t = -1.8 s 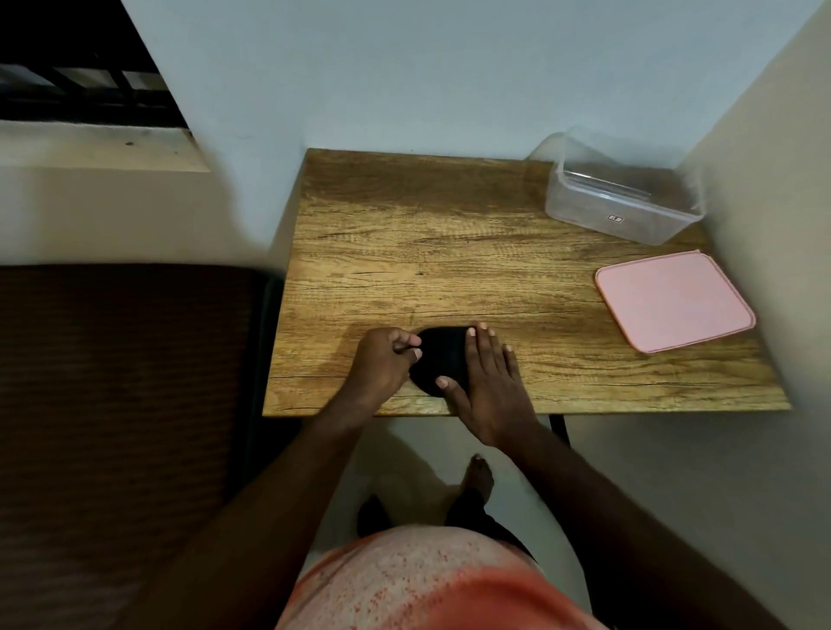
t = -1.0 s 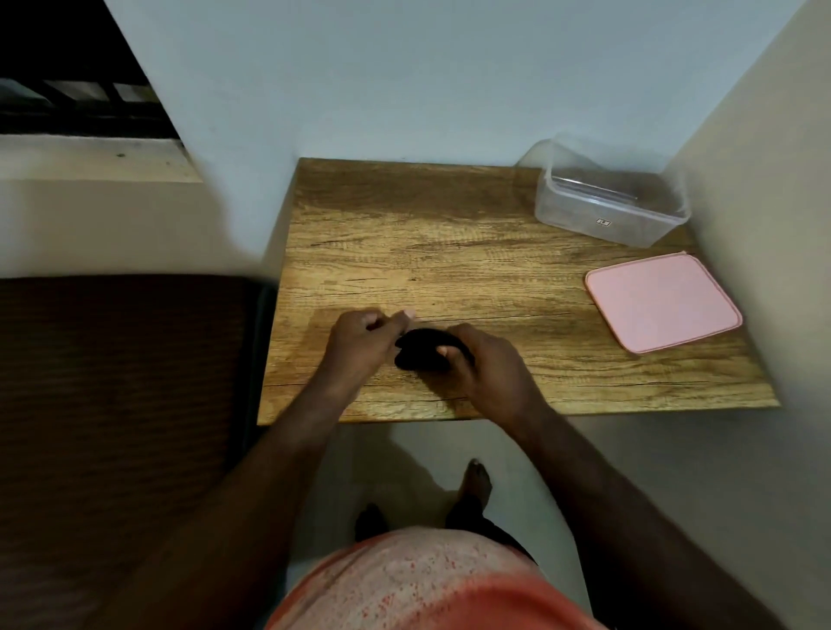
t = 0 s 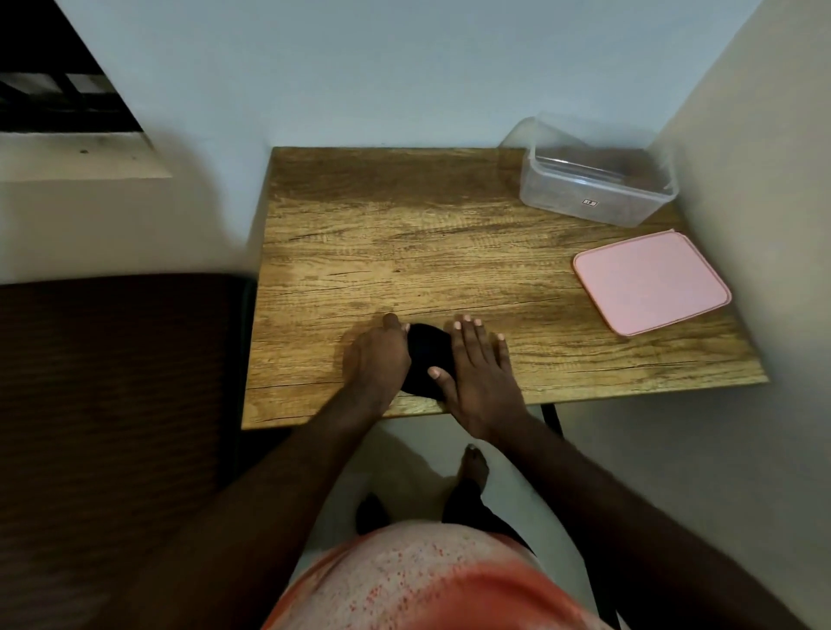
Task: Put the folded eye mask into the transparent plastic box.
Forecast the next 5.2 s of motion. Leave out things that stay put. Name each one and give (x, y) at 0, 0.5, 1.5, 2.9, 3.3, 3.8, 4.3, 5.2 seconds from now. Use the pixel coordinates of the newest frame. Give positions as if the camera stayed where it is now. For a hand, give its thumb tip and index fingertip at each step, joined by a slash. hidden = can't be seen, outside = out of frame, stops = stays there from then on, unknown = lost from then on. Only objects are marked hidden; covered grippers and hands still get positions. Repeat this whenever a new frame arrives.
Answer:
black folded eye mask: (428, 360) (426, 358) (423, 358) (413, 353) (412, 351) (409, 353) (418, 356) (433, 365)
left hand: (404, 321)/(389, 320) (402, 320)/(386, 320) (409, 358)/(407, 320) (401, 328)/(397, 331) (401, 322)/(397, 324) (403, 337)/(405, 327) (399, 343)/(398, 334) (431, 288)/(422, 272)
right hand: (435, 367)/(458, 322) (437, 362)/(450, 322) (435, 365)/(444, 326) (412, 363)/(425, 324) (411, 363)/(424, 325) (400, 365)/(415, 320) (416, 379)/(442, 329) (484, 317)/(513, 276)

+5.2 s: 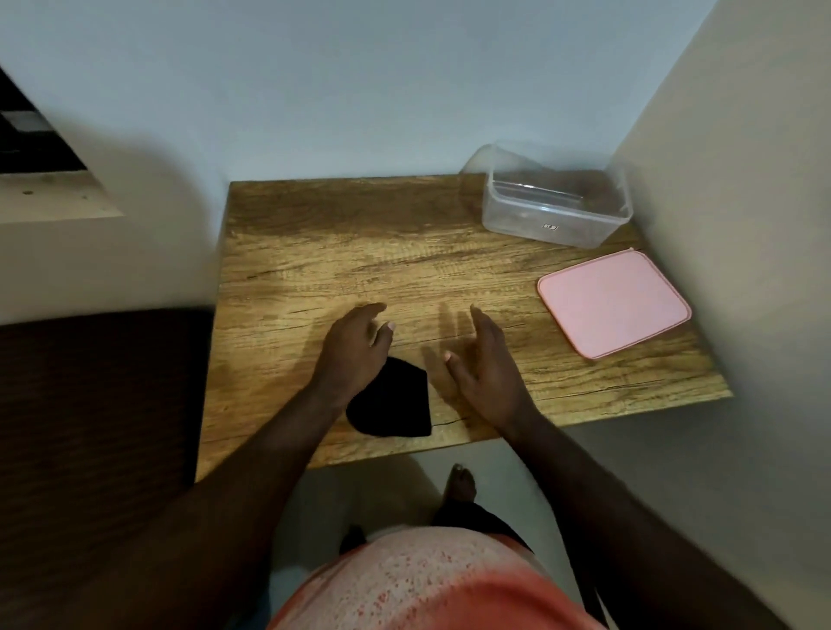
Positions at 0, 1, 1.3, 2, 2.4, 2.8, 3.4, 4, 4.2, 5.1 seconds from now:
black folded eye mask: (391, 399) (391, 399) (391, 399) (391, 399) (391, 399) (391, 399) (384, 398) (387, 399) (387, 404) (396, 267)
transparent plastic box: (556, 201) (566, 187) (563, 189) (458, 225) (423, 279) stops
left hand: (392, 324)/(384, 307) (521, 220)/(534, 176) (505, 222)/(522, 204) (400, 281)/(417, 266) (367, 340)/(387, 319) (379, 333)/(393, 306) (372, 380)/(349, 358) (373, 387)/(359, 387) (376, 394)/(366, 381) (339, 241)/(331, 233)
right hand: (448, 352)/(475, 307) (564, 234)/(582, 196) (572, 225)/(576, 229) (457, 274)/(474, 270) (438, 325)/(454, 320) (436, 333)/(445, 309) (393, 407)/(385, 374) (387, 413)/(397, 355) (389, 395)/(403, 327) (403, 246)/(388, 229)

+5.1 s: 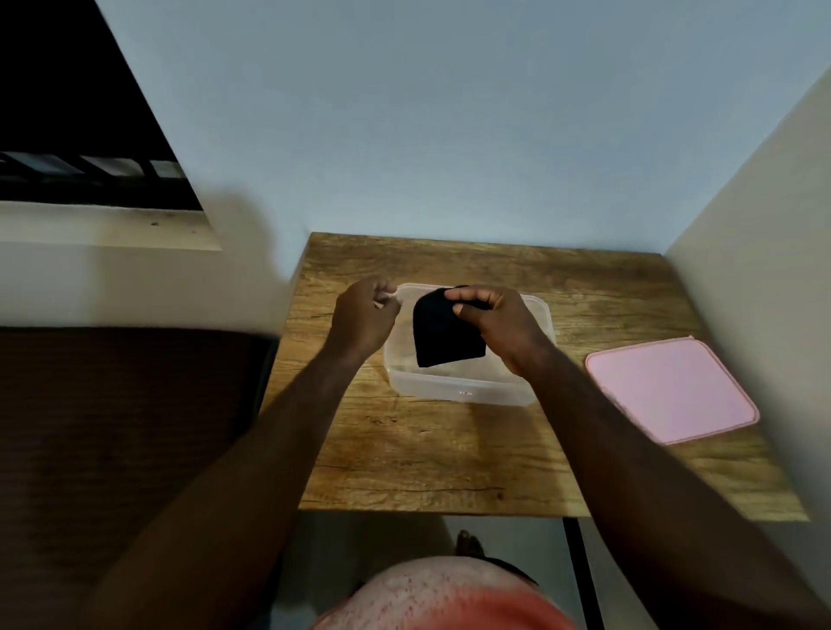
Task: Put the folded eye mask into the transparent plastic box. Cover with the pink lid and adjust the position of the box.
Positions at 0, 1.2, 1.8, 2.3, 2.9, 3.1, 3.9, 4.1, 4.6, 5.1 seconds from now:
black folded eye mask: (448, 327) (415, 351) (413, 350) (433, 352) stops
pink lid: (671, 388) (671, 388) (671, 388) (671, 388) (671, 388) (671, 388) (673, 388) (684, 387) (682, 373) (540, 328)
left hand: (399, 297)/(394, 289) (396, 321)/(391, 313) (397, 319)/(392, 311) (402, 284)/(406, 288) (655, 426)/(658, 407) (649, 459)/(652, 428) (655, 438)/(652, 425) (665, 433)/(673, 419) (663, 333)/(655, 332) (458, 277)/(462, 276)
right hand: (457, 309)/(446, 293) (417, 358)/(412, 325) (411, 369)/(408, 325) (444, 332)/(448, 311) (677, 429)/(672, 427) (699, 450)/(694, 436) (684, 447)/(673, 437) (701, 451)/(698, 427) (719, 342)/(721, 326) (653, 341)/(655, 325)

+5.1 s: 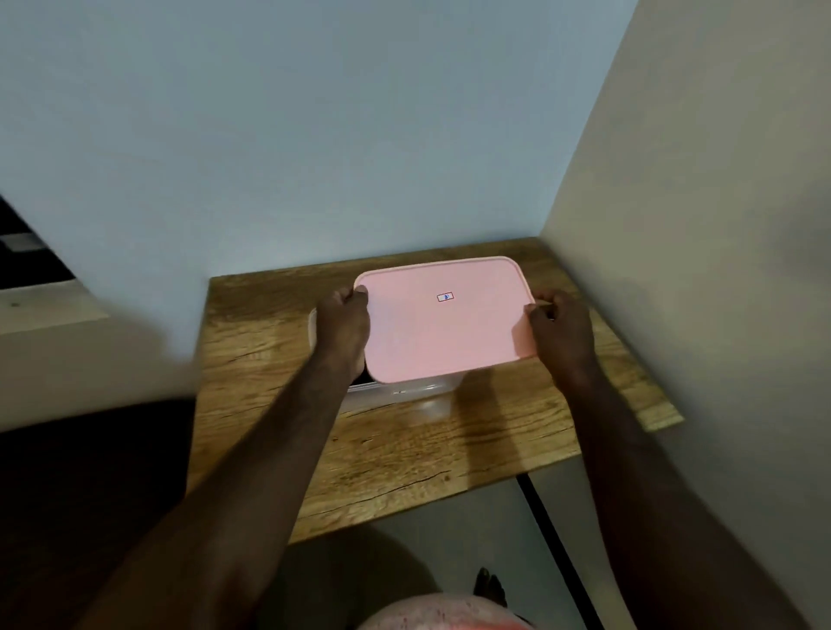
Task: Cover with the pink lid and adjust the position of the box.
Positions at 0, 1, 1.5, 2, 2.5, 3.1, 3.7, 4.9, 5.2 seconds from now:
transparent plastic box: (392, 386) (392, 386) (392, 386) (392, 386) (392, 386) (385, 382) (397, 371) (358, 374) (358, 373)
pink lid: (447, 318) (380, 280) (388, 311) (398, 330) (391, 334) (388, 339) (414, 347) (380, 344) (373, 344)
left hand: (362, 288)/(366, 287) (354, 328)/(338, 318) (301, 311)/(295, 301) (321, 335)/(312, 344) (320, 347)/(310, 360) (315, 347)/(309, 356) (376, 394)/(369, 403) (391, 400)/(391, 415) (391, 398)/(391, 415)
right hand: (533, 306)/(533, 293) (406, 321)/(413, 299) (467, 290)/(470, 284) (473, 317)/(466, 298) (467, 312)/(460, 297) (467, 322)/(465, 307) (406, 399)/(407, 437) (405, 394)/(398, 429) (399, 397)/(394, 431)

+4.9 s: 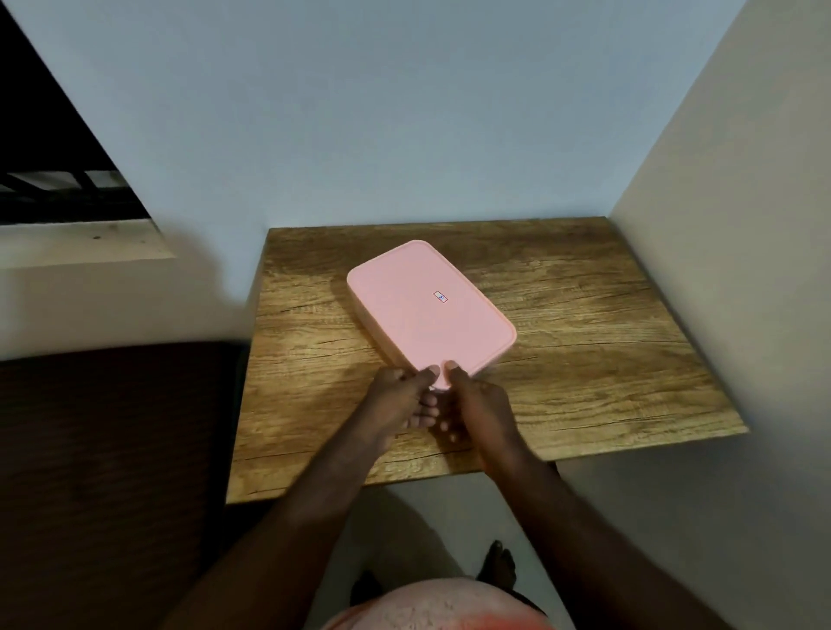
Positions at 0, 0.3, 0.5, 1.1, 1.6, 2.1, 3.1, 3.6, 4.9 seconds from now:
transparent plastic box: (422, 338) (424, 337) (402, 353) (444, 361) (448, 338) (429, 384) (417, 359) (438, 381) (335, 229)
pink lid: (431, 312) (425, 311) (403, 320) (440, 317) (445, 317) (428, 331) (412, 321) (416, 321) (354, 232)
left hand: (438, 368)/(436, 384) (438, 367)/(435, 383) (396, 345)/(393, 362) (385, 358)/(379, 370) (418, 371)/(422, 395) (379, 342)/(363, 364) (440, 369)/(452, 398) (410, 370)/(392, 321) (323, 280)/(327, 219)
right hand: (453, 365)/(441, 398) (447, 367)/(438, 400) (454, 367)/(460, 391) (504, 331)/(497, 348) (427, 371)/(415, 404) (472, 381)/(490, 403) (462, 367)/(460, 404) (455, 357)/(478, 309) (377, 280)/(380, 215)

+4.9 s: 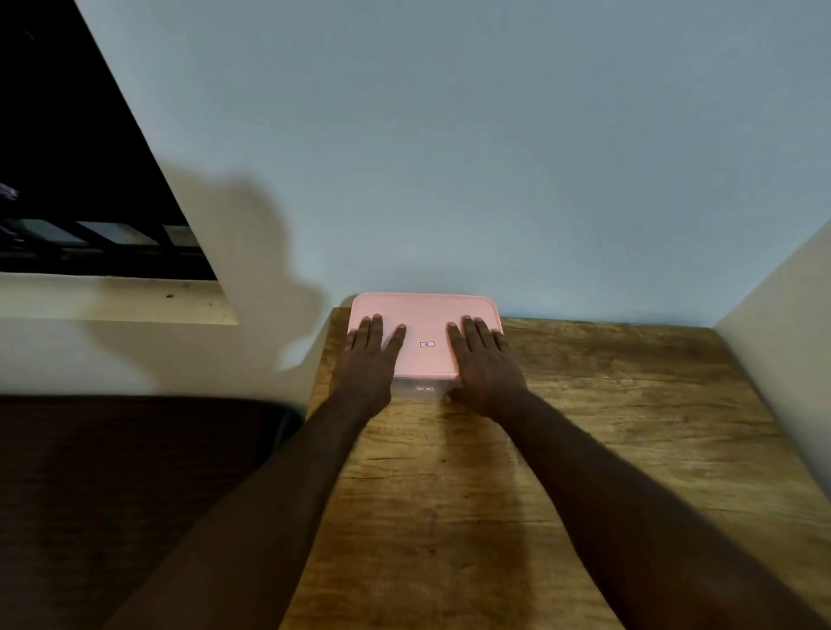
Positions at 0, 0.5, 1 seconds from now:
transparent plastic box: (423, 384) (421, 361) (420, 360)
pink lid: (425, 334) (421, 312) (421, 311)
left hand: (384, 382)/(398, 318) (386, 357)/(397, 298) (385, 359)/(394, 297)
right hand: (444, 390)/(455, 318) (440, 361)/(449, 296) (439, 371)/(450, 296)

